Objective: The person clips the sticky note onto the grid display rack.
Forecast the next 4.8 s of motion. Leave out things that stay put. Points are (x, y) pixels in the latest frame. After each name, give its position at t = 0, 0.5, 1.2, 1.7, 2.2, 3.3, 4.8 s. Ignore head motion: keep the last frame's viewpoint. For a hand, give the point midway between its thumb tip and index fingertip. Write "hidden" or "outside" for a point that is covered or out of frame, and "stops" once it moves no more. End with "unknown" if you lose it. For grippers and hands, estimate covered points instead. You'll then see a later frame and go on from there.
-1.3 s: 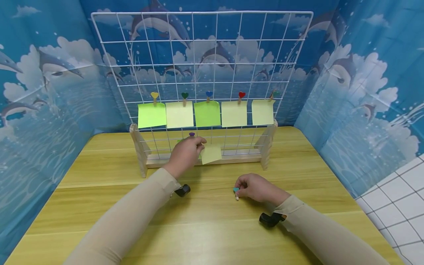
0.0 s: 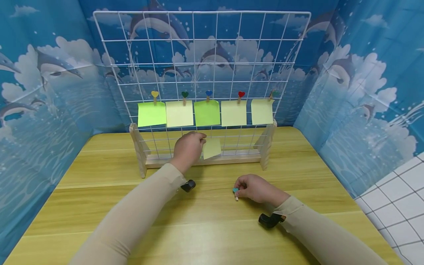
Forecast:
wooden clip with turquoise heart: (236, 194) (236, 194) (234, 191) (234, 178) (231, 164) (224, 140) (219, 137)
right hand: (242, 194) (242, 194) (241, 191) (239, 177) (237, 165) (229, 138) (226, 136)

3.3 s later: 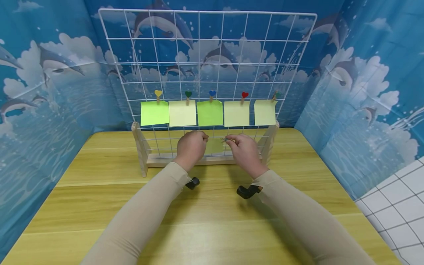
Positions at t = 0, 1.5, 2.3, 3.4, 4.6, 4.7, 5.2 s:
right hand: (232, 139) (228, 136) stops

